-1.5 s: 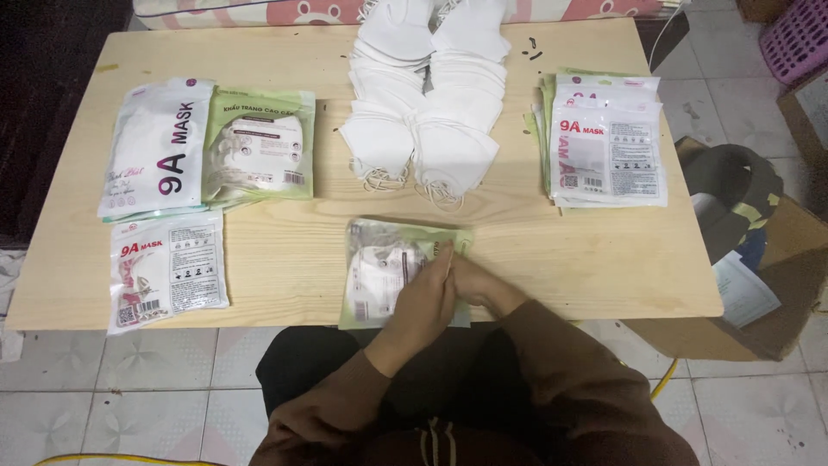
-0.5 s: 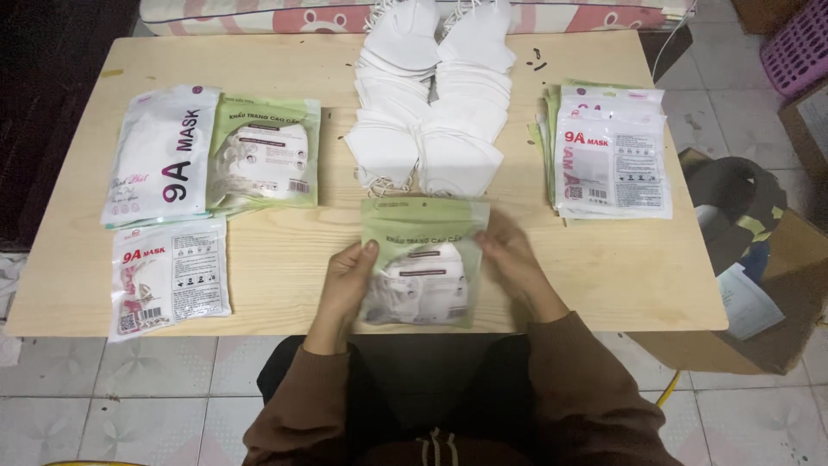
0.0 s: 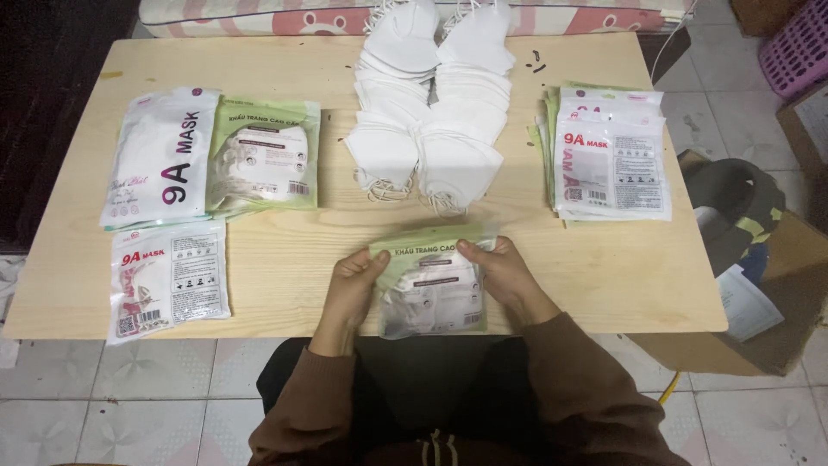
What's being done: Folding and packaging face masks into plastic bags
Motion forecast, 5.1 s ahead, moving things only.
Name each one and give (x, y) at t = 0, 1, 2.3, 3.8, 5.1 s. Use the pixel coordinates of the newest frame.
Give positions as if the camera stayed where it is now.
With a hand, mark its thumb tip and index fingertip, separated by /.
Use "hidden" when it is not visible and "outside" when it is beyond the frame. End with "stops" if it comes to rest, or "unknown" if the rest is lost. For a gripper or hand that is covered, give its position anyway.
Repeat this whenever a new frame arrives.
green bag of masks: (432, 281) (418, 274) (161, 273) stops
small stack of white masks: hidden hidden hidden (448, 210) (412, 253)
left hand: (384, 253)/(387, 251) (417, 306)/(430, 285) (160, 344)/(151, 279) (396, 223)/(397, 216) (395, 229)/(393, 223)
right hand: (458, 247)/(457, 241) (451, 240)/(444, 242) (439, 260)/(433, 249) (472, 196)/(470, 181) (457, 210)/(462, 187)

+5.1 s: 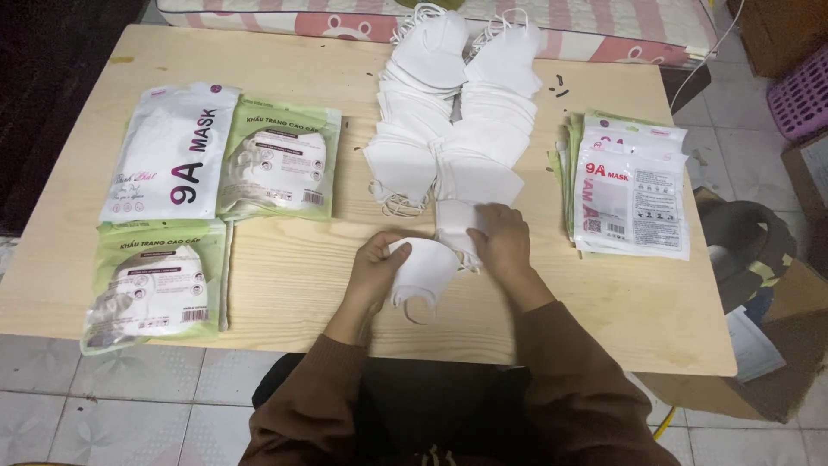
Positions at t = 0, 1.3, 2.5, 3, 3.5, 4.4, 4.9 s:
right hand: (472, 231)/(479, 209) (455, 248)/(457, 240) (444, 254)/(445, 245) (469, 220)/(493, 191) (507, 200)/(510, 193) (468, 213)/(469, 205) (495, 196)/(513, 174)

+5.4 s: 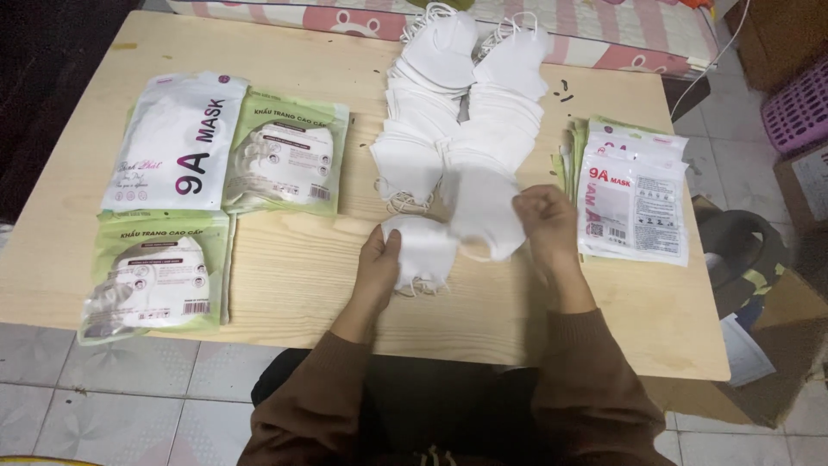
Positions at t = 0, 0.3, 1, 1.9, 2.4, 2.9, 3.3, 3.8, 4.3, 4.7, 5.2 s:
small stack of white masks: (420, 251) (436, 253) (434, 258) (422, 253) (429, 251) (433, 258) (432, 260) (437, 250) stops
white folded mask: (486, 214) (441, 248) hidden hidden hidden hidden hidden hidden hidden hidden hidden
white folded mask: hidden hidden (478, 188) (461, 222) (432, 244) hidden hidden hidden hidden hidden hidden
white folded mask: hidden hidden hidden hidden hidden hidden (480, 190) (444, 236) hidden hidden hidden
left hand: (392, 229)/(400, 221) (394, 227)/(405, 220) (403, 231)/(413, 225) (394, 227)/(402, 221) (400, 227)/(407, 221) (403, 234)/(399, 204) (417, 250)/(426, 236) (402, 224)/(409, 223) (408, 230)/(418, 228) stops
right hand: (516, 199)/(522, 192) (469, 228)/(471, 224) (491, 203)/(521, 180) (487, 210)/(488, 203) (451, 232)/(455, 229) (485, 205)/(521, 173) (517, 185)/(519, 180) (466, 216)/(469, 209) (484, 198)/(500, 177) (478, 193)/(509, 155) (465, 130)/(512, 70)

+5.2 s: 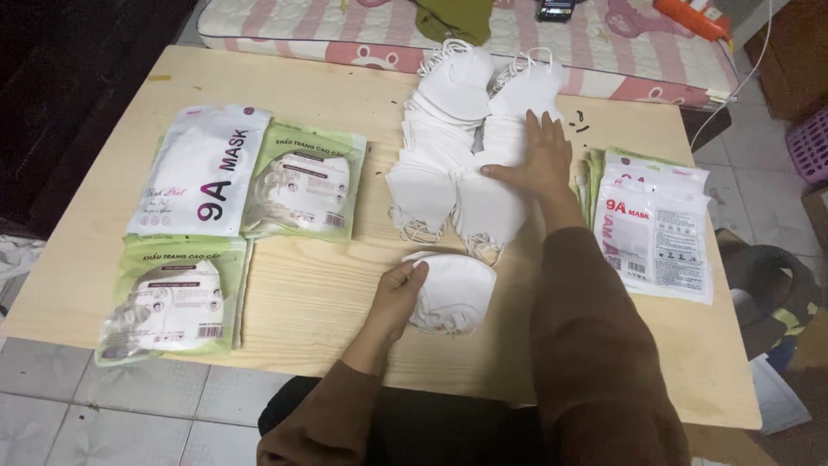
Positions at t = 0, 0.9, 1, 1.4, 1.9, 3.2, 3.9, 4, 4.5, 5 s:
small stack of white masks: (452, 290) (461, 303) (465, 311) (430, 288) (452, 310) (455, 304) (451, 307) (451, 307) (440, 304) (450, 302)
thick pile of white masks: (498, 185) (490, 231) (489, 234) (499, 226) stops
white folded mask: hidden hidden hidden hidden hidden hidden hidden (485, 260) (497, 276) (454, 295)
left hand: (424, 264)/(434, 264) (440, 272)/(448, 273) (443, 280)/(448, 284) (397, 256)/(406, 255) (428, 279)/(436, 279) (420, 274)/(437, 276) (421, 280)/(430, 274) (422, 279)/(430, 273) (419, 276)/(427, 272) (415, 270)/(429, 268)
right hand: (482, 168)/(529, 110) (502, 222)/(500, 187) (502, 228)/(499, 185) (479, 269)/(489, 235) (486, 277)/(504, 233) (481, 282)/(484, 273) (490, 271)/(515, 242) (497, 265)/(510, 248) (526, 261)/(534, 250) (480, 278)/(483, 268)

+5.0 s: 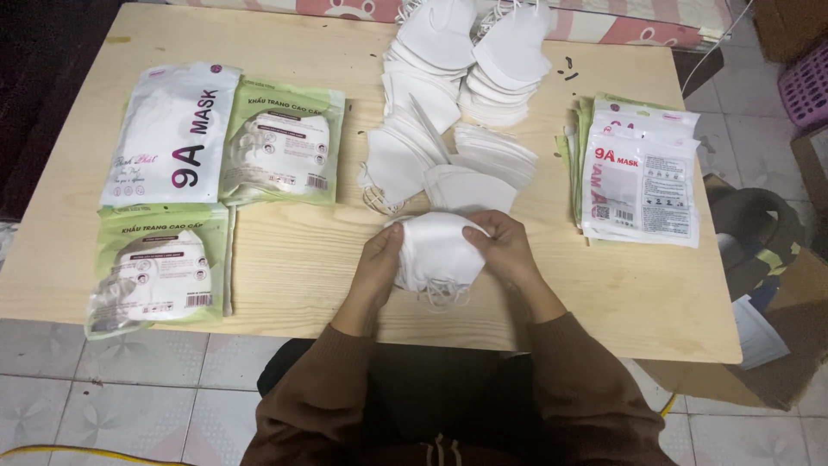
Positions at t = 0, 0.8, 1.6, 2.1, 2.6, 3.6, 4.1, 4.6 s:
white folded mask: hidden hidden (467, 203) (493, 197) (447, 248) (439, 254) hidden hidden
left hand: (398, 224)/(413, 222) (400, 225)/(418, 226) (409, 235)/(416, 228) (416, 250)/(427, 236) (392, 222)/(417, 229) (413, 231)/(420, 233) (408, 228)/(411, 224) (397, 224)/(405, 215)
right hand: (465, 229)/(469, 220) (467, 229)/(468, 223) (473, 211)/(498, 177) (528, 186)/(537, 181) (469, 224)/(477, 212) (458, 235)/(461, 227) (478, 216)/(500, 187) (484, 207)/(497, 196)

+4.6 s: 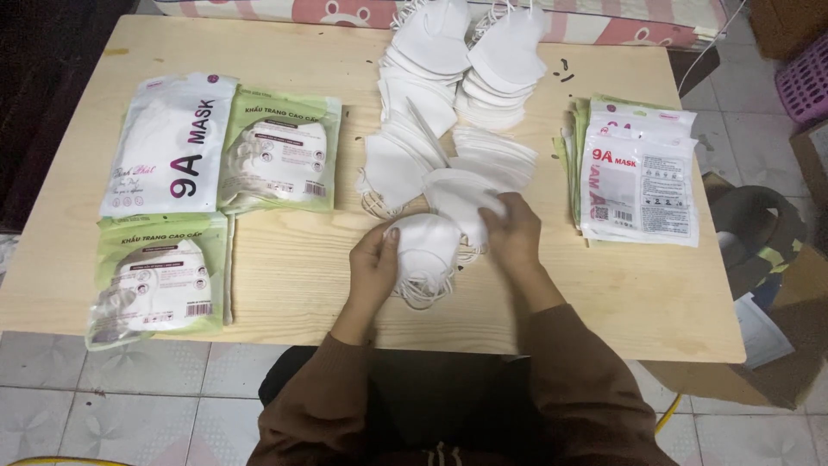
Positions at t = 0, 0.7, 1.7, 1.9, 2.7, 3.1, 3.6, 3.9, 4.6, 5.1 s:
white folded mask: (466, 205) (455, 228) (463, 225) (435, 247) hidden hidden hidden hidden hidden hidden
white folded mask: hidden hidden hidden hidden (461, 205) (481, 203) (464, 225) (436, 243) hidden hidden
white folded mask: hidden hidden hidden hidden hidden hidden hidden hidden (460, 197) (481, 195)
right hand: (482, 211)/(494, 199) (472, 222)/(481, 205) (487, 214)/(487, 203) (456, 227)/(456, 219) (478, 212)/(488, 196) (512, 195)/(516, 191) (484, 210)/(484, 207) (460, 228)/(463, 227) (480, 215)/(499, 185) (514, 191)/(525, 181)

